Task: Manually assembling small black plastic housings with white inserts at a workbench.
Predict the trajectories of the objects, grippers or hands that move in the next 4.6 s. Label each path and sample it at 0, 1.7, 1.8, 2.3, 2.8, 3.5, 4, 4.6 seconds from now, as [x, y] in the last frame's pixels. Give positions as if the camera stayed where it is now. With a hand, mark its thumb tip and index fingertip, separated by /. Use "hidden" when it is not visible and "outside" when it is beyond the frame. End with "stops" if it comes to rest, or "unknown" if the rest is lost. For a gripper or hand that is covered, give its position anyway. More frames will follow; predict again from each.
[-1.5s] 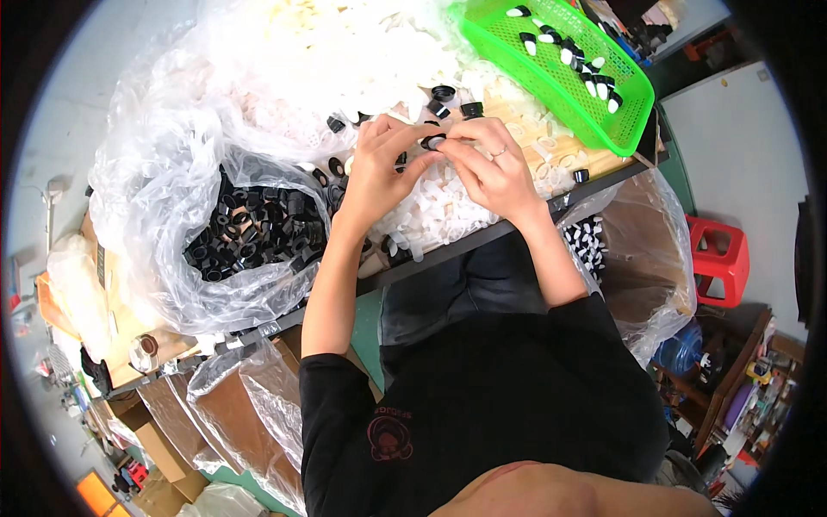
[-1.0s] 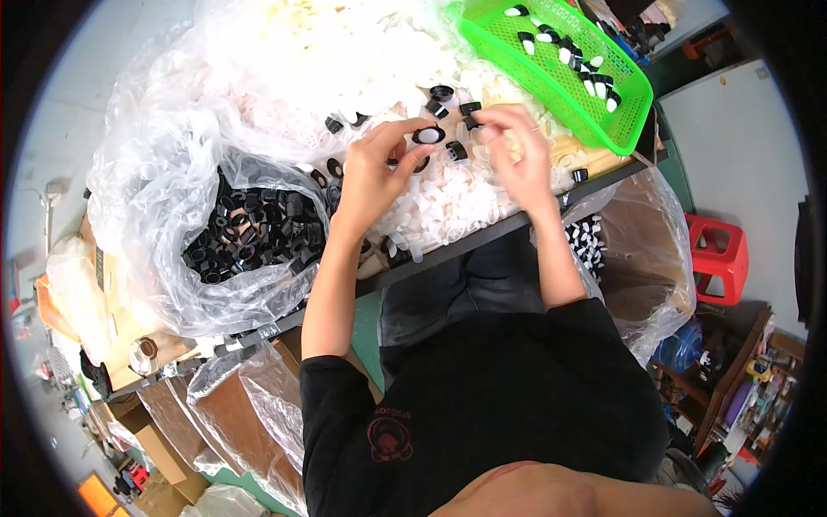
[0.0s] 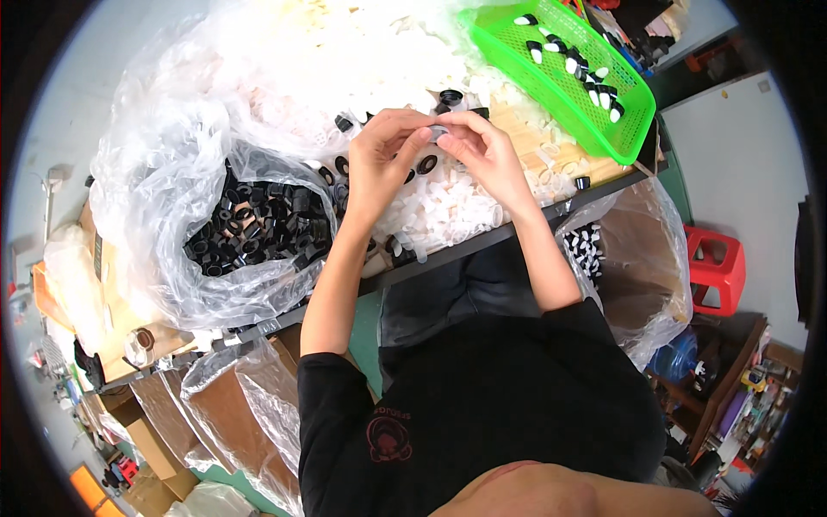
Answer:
black oval plastic housing: hidden [367, 94] [377, 97] [382, 106] [382, 106] [397, 107] [403, 113] [399, 113]
left hand: [429, 134]/[432, 119] [372, 102]/[364, 79] [380, 103]/[380, 80] [378, 109]/[382, 95] [373, 109]/[381, 93] [388, 111]/[395, 96] [391, 115]/[402, 98] [389, 118]/[400, 101]
right hand: [441, 145]/[438, 124] [459, 129]/[449, 128] [450, 130]/[443, 129] [442, 139]/[436, 132] [423, 125]/[418, 111] [441, 97]/[433, 97] [432, 105]/[427, 107] unknown

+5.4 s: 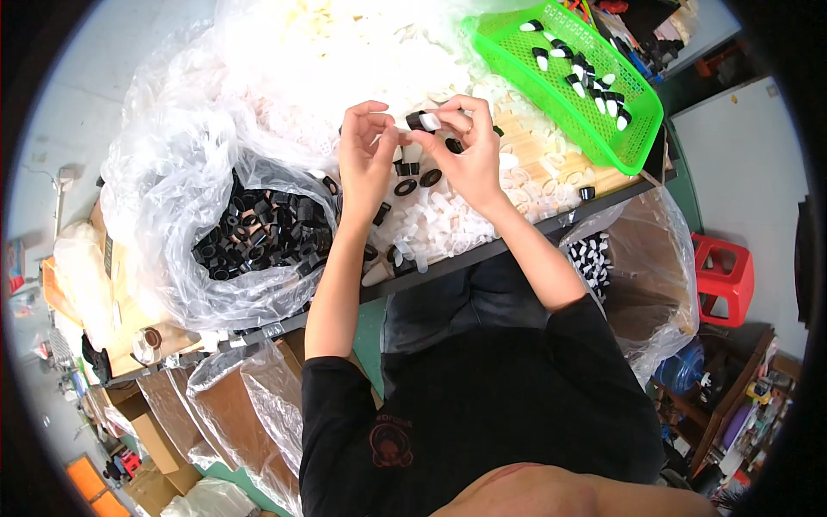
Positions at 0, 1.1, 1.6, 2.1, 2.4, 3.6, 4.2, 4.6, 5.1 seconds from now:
black oval plastic housing: [419, 121] [426, 116] [416, 131] [415, 122] [426, 132] [437, 142] [431, 144] [430, 135] [419, 134]
white tapered insert: [428, 121] [413, 129] [406, 140] [415, 126] [426, 134] [437, 143] [431, 144] [430, 135] [419, 135]
left hand: [395, 127]/[386, 107] [406, 131]/[411, 141] [419, 141]/[416, 127] [412, 137]/[415, 110] [421, 145]/[425, 119] [432, 156]/[440, 131] [428, 159]/[429, 133] [429, 152]/[429, 126] [419, 138]/[422, 124]
right hand: [416, 137]/[437, 105] [431, 129]/[428, 120] [430, 138]/[422, 132] [554, 169]/[557, 162] [535, 150]/[534, 141] [456, 158]/[447, 150] [498, 156]/[493, 142] [542, 162]/[536, 146] [508, 155]/[503, 148]

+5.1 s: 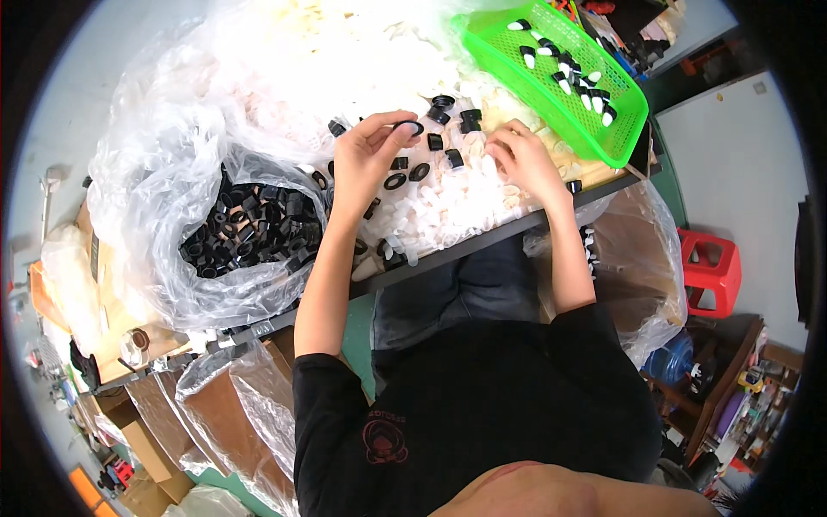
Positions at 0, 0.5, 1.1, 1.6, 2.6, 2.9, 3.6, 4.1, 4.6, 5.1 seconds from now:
small translucent oval cap: hidden [490, 135] [463, 120] [433, 105] hidden hidden hidden hidden hidden hidden
left hand: [408, 132]/[412, 119] [387, 126]/[403, 118] [404, 122]/[412, 111] [398, 117]/[407, 107] [399, 128]/[411, 115] [392, 137]/[402, 122] [256, 199]/[242, 183] [368, 114]/[364, 101] [345, 112]/[355, 96] [359, 118]/[375, 105]
right hand: [496, 151]/[491, 143] [496, 139]/[490, 128] [416, 121]/[413, 115] [419, 113]/[405, 100] [411, 132]/[411, 115] [403, 136]/[403, 124] [474, 118]/[469, 109] [424, 126]/[423, 118] [386, 101]/[382, 85] [378, 121]/[381, 93]

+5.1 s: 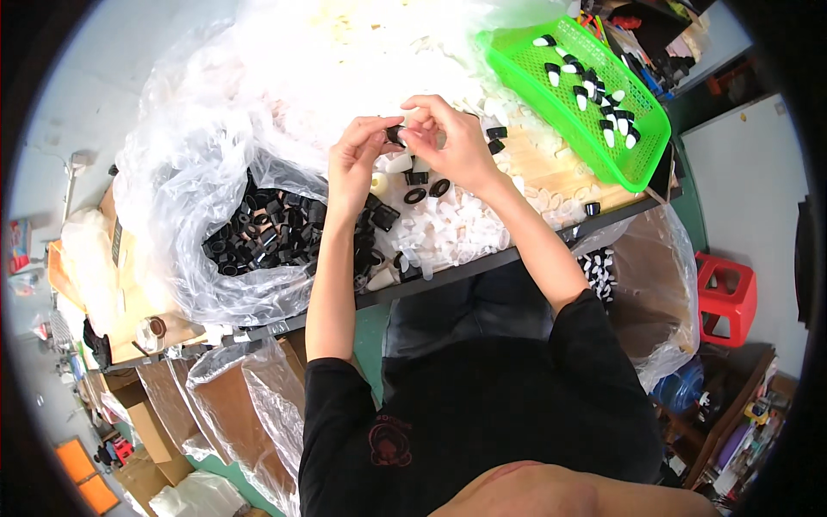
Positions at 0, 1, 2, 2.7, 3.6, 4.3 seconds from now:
black oval plastic housing: [395, 134] [404, 125] [406, 128] [410, 126] [402, 133] [413, 138]
white tapered insert: [408, 127] [414, 122] [394, 141] [404, 140] [400, 134] [412, 140]
left hand: [383, 132]/[399, 120] [390, 133]/[394, 132] [391, 137]/[400, 144] [402, 141]/[402, 143] [402, 147]/[395, 123] [415, 153]/[408, 132]
right hand: [401, 137]/[404, 109] [407, 138]/[417, 123] [417, 134]/[410, 128] [418, 132]/[413, 128] [450, 164]/[434, 151] [443, 134]/[438, 130]

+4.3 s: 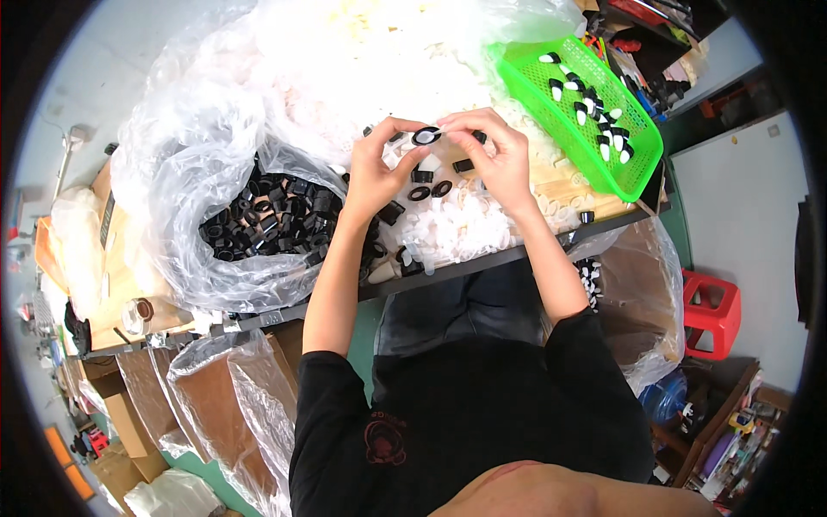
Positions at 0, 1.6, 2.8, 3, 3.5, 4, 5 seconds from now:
black oval plastic housing: [426, 136] [398, 121] [379, 115] [378, 116] [361, 113] [359, 117] [402, 125]
white tapered insert: [425, 137] [397, 123] [379, 116] [378, 117] [361, 114] [359, 119] [401, 126]
left hand: [426, 151]/[421, 130] [400, 133]/[396, 114] [386, 127]/[379, 108] [383, 126]/[376, 109] [368, 123]/[359, 106] [367, 127]/[358, 109] [401, 138]/[400, 116]
right hand: [456, 134]/[452, 129] [495, 129]/[492, 123] [432, 137]/[428, 131] [412, 124]/[405, 123] [414, 137]/[404, 133] [489, 111]/[487, 102] [473, 102]/[476, 99]

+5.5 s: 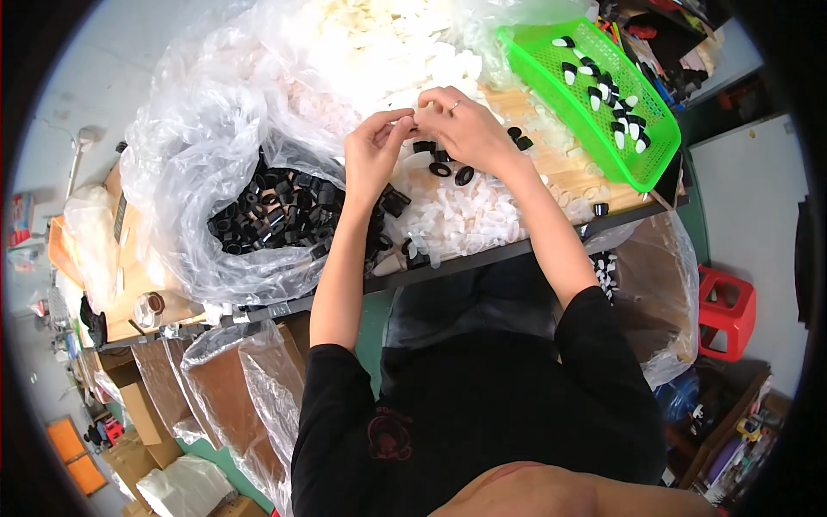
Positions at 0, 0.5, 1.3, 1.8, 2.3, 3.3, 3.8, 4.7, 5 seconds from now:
black oval plastic housing: hidden hidden hidden [378, 97] [417, 117] [426, 116] stops
white tapered insert: hidden hidden hidden hidden [431, 109] [433, 109] [410, 120] [411, 119] [418, 124]
left hand: [412, 126]/[414, 113] [407, 124]/[412, 116] [266, 172]/[261, 163] [374, 108]/[375, 96] [417, 128]/[417, 104] [414, 122]/[414, 102] [412, 119]/[415, 111] [412, 121]/[418, 127] [419, 128]/[420, 126]
right hand: [429, 127]/[419, 121] [413, 120]/[411, 110] [477, 87]/[477, 76] [453, 138]/[456, 131] [441, 108]/[449, 102] [424, 127]/[437, 106] [428, 123]/[431, 109] [431, 122]/[425, 116] [432, 121]/[426, 118]

